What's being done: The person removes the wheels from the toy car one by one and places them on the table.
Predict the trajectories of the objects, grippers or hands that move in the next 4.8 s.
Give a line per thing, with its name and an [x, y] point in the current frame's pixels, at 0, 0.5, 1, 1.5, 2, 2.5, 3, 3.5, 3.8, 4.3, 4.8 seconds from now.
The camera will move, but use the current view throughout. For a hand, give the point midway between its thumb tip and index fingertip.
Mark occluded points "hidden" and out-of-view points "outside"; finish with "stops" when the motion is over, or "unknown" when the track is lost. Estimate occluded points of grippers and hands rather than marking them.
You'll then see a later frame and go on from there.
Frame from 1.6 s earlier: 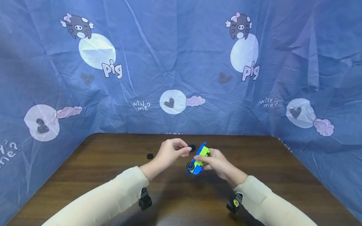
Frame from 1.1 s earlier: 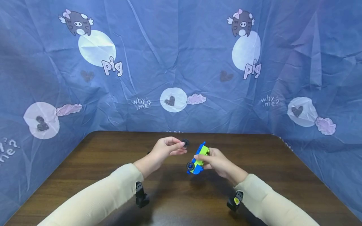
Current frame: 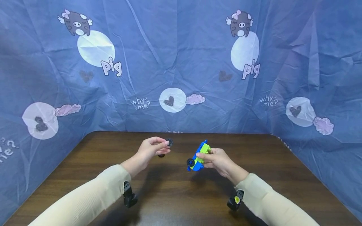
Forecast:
small black toy wheel: [169, 143] [163, 143] [148, 143] [139, 148] [138, 153] stops
left hand: [167, 141] [161, 141] [147, 141] [140, 148] [137, 151] [135, 151] [145, 150] [166, 157] [179, 158] [188, 161] [187, 161]

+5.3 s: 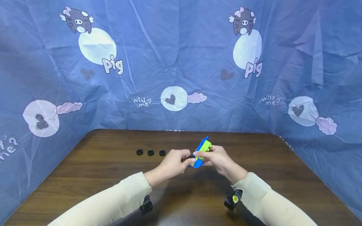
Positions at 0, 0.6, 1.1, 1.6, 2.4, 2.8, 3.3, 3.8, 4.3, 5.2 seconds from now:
small black toy wheel: [192, 158] [194, 157] [193, 154] [188, 152] [177, 150] [161, 149] [140, 149] [126, 143] [126, 151] [126, 151]
left hand: [189, 160] [191, 158] [190, 156] [187, 152] [174, 149] [159, 146] [140, 145] [126, 142] [126, 149] [125, 147]
right hand: [194, 150] [196, 149] [196, 147] [198, 146] [201, 149] [199, 149] [198, 154] [199, 155] [196, 154] [197, 152]

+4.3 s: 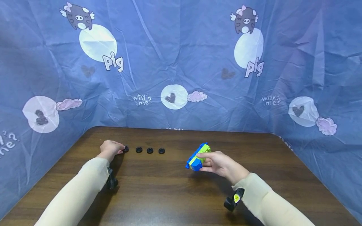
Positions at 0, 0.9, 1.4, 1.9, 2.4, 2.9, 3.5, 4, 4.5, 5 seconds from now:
blue and green toy block car: [199, 157] [199, 155] [198, 154] [197, 153] [196, 154] [196, 156] [193, 151] [192, 141] [193, 140] [192, 145]
left hand: [126, 147] [125, 145] [129, 141] [141, 139] [163, 141] [182, 141] [181, 142] [180, 137] [183, 138] [182, 144]
right hand: [195, 153] [196, 151] [195, 150] [194, 149] [192, 149] [190, 151] [194, 146] [199, 137] [199, 137] [197, 142]

